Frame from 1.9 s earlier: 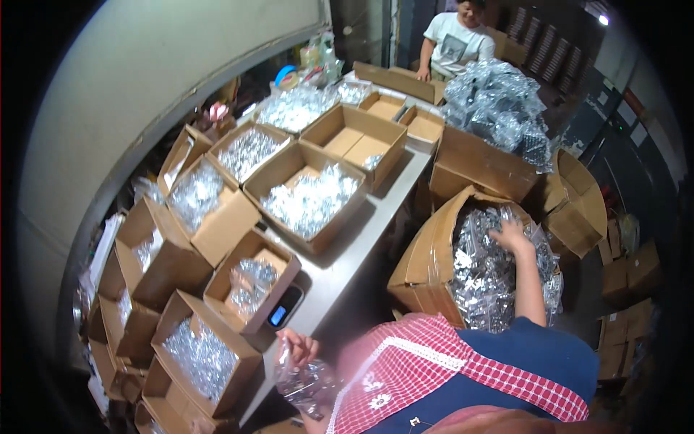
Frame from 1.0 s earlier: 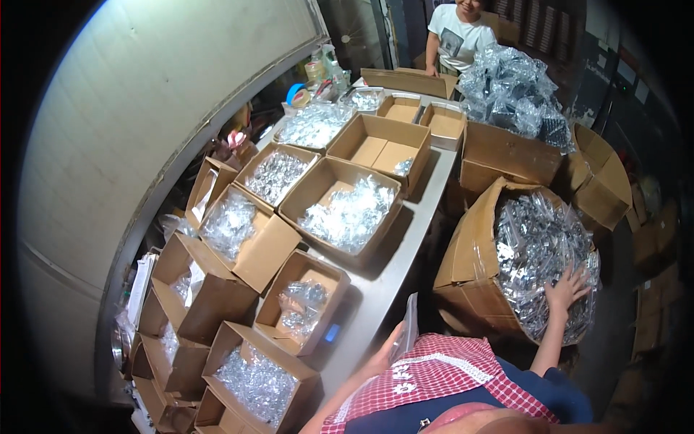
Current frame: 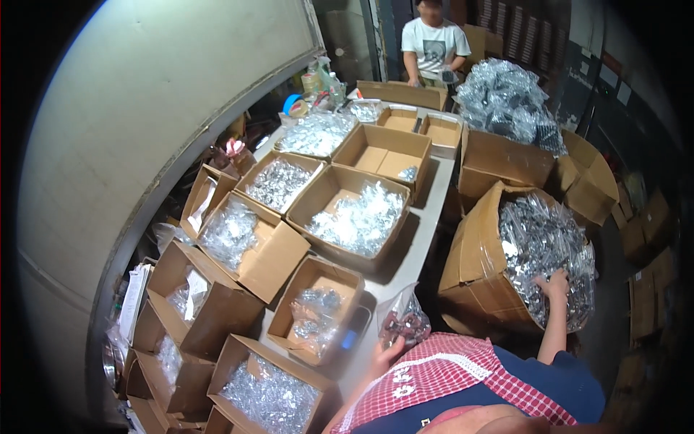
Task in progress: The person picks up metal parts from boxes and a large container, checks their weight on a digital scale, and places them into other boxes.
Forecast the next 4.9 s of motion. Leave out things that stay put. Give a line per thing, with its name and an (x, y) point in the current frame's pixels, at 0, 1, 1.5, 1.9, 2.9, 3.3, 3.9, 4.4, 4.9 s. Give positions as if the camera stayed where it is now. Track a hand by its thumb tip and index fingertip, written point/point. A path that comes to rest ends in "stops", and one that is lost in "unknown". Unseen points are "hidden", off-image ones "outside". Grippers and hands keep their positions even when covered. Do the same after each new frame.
clear bag of metal brackets: (403, 321) (391, 332) (359, 339) (351, 354) (285, 390) (282, 387) (303, 307) (311, 305) (311, 305)
clear bag of metal plates: (551, 284) (441, 293) (408, 310) (398, 252) (338, 230) (310, 318) hidden hidden hidden
left hand: (402, 340)/(399, 318) (382, 347)/(393, 332) (356, 349)/(368, 331) (336, 364)/(341, 341) (269, 401)/(266, 389) (265, 395)/(263, 386) (269, 308)/(259, 302) (286, 390)/(280, 383) (288, 384)/(285, 377)
right hand: (539, 282)/(563, 270) (460, 283)/(437, 275) (426, 298)/(401, 292) (404, 229)/(384, 237) (346, 218)/(335, 208) (338, 268)/(319, 279) (372, 224)/(362, 226) (374, 224)/(363, 224) (427, 198)/(417, 194)

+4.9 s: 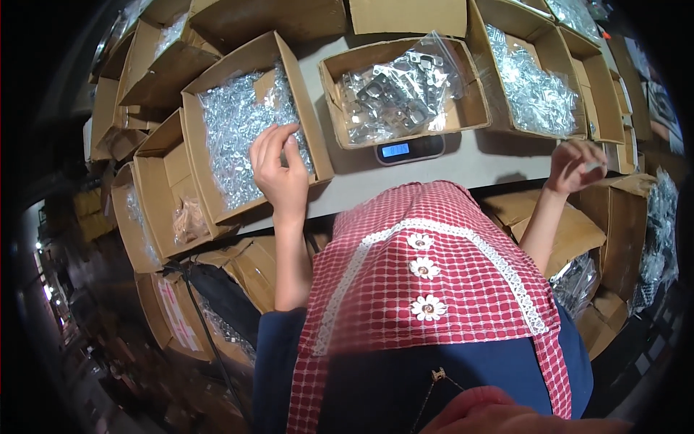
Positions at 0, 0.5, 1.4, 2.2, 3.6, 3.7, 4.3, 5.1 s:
small cardboard tray: (403, 91) (403, 91) (518, 99) (664, 141) (588, 63) (477, 65) (402, 93) (402, 93)
clear bag of metal brackets: (406, 85) (406, 85) (537, 97) hidden hidden hidden hidden hidden
left hand: (289, 140)/(294, 130) (312, 115)/(295, 93) (307, 43)/(308, 20) (258, 162)/(227, 150) (226, 106)/(176, 90) (159, 55)/(105, 56) unknown
right hand: (605, 178)/(605, 165) (518, 138)/(496, 137) (588, 160)/(556, 130) (662, 150)/(673, 168) unknown

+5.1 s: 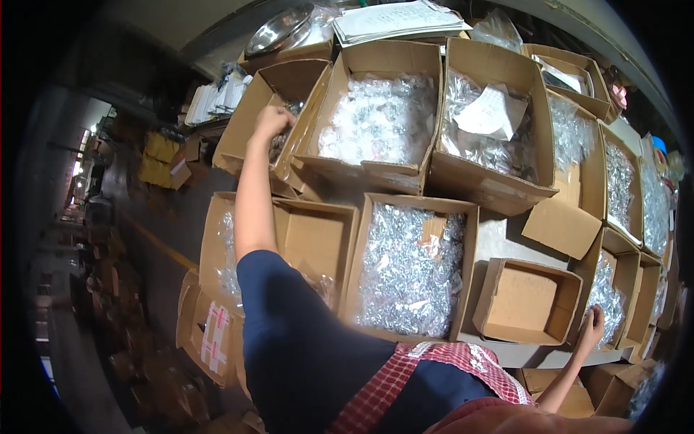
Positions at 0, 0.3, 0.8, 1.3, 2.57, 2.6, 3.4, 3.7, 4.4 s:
small bag of dark hardware: (291, 112) (277, 108) hidden hidden hidden hidden hidden hidden (526, 295)
small bag of shiny fittings: hidden hidden hidden hidden hidden hidden (474, 131) (491, 129) (541, 317)
left hand: (289, 120)/(291, 120) (258, 93)/(261, 92) (361, 115)/(355, 102) (406, 72)/(408, 72) (429, 69)/(425, 66) (435, 78)/(434, 73) (466, 132)/(472, 130) (502, 106)/(499, 111) (550, 300)/(545, 289)

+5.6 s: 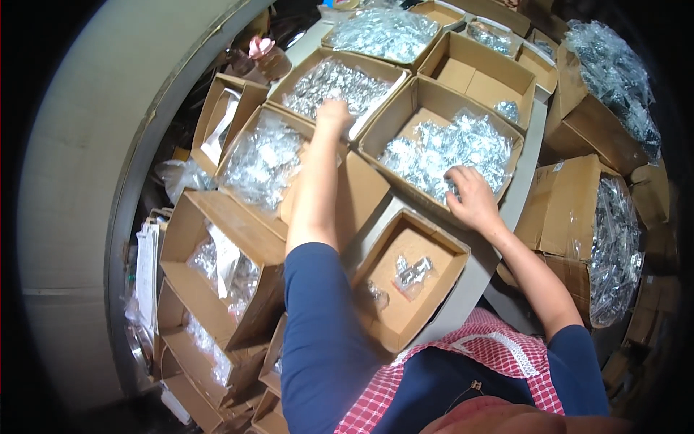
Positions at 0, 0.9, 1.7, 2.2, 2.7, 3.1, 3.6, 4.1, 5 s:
small clear bag of metal pieces: hidden hidden (397, 51) (384, 64) (404, 276) (425, 281) (465, 255) (396, 282) hidden
clear bag of bluish screws: (506, 111) (506, 111) hidden hidden (507, 113) (502, 102) (486, 124) (485, 147) (401, 273)
left hand: (348, 115)/(341, 109) (335, 104)/(332, 105) (411, 269)/(400, 249) (377, 258)/(364, 249) (378, 251)/(375, 242) (399, 261)/(398, 255) (417, 232)/(430, 218) (399, 289)/(379, 274) (311, 314)/(304, 315)
right hand: (454, 192)/(453, 177) (447, 186)/(446, 177) (397, 54)/(395, 52) (398, 49)/(388, 56) (500, 112)/(492, 97) (494, 88)/(494, 85) (487, 87)/(473, 93) (467, 130)/(465, 129) (444, 170)/(436, 170)

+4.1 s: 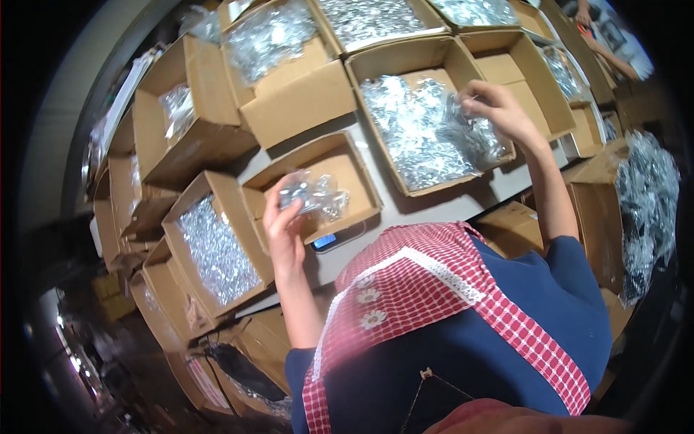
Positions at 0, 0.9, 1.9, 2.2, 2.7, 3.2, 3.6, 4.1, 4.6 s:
clear bag of bluish screws: (468, 130) (318, 191) (318, 191) (318, 191) (318, 191) (318, 191) (318, 191) hidden hidden
small packet of silver screws: hidden (232, 186) (180, 268) (169, 290) hidden hidden hidden hidden hidden
small bag of wooden dowels: hidden hidden (206, 275) (180, 261) (160, 302) (146, 338) (148, 300) (347, 171) (347, 171)
small clear bag of silver fasteners: hidden hidden hidden hidden (187, 314) (150, 312) (181, 224) (339, 152) (320, 137)
left hand: (298, 200)/(293, 177) (236, 190)/(230, 188) (192, 277)/(196, 275) (163, 278)/(162, 275) (167, 318)/(165, 319) (124, 330)/(130, 331) (113, 272)/(129, 287) (297, 184)/(297, 166) (286, 346)/(285, 342)
right hand: (463, 105)/(464, 104) (421, 128)/(414, 123) (456, 111)/(450, 104) (462, 108)/(458, 100) (470, 102)/(474, 94) (474, 108)/(471, 101) (463, 106)/(462, 100) (430, 116)/(430, 109) (434, 117)/(430, 111)

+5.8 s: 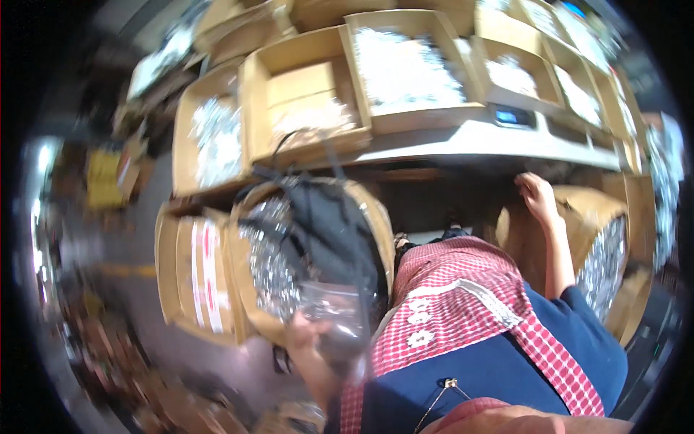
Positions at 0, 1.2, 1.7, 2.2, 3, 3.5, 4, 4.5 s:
clear bag of metal brackets: (334, 320) (599, 165) (555, 88) (504, 60) (504, 60) (504, 60) (517, 70) hidden
clear bag of metal plates: hidden (648, 184) (573, 68) (508, 48) (508, 48) (508, 48) (526, 62) hidden
left hand: (326, 319)/(326, 300) (617, 138)/(615, 156) (577, 68)/(574, 66) (669, 186)/(661, 195) (668, 291)/(644, 292) (616, 144)/(602, 153) (483, 79)/(478, 81) (568, 6)/outside
right hand: (526, 189)/(521, 183) (659, 211)/(658, 200) (620, 147)/(613, 138) (591, 131)/(585, 128) (575, 152)/(569, 152) (569, 118)/(552, 121) (567, 99)/(559, 93) (677, 179)/(666, 146)

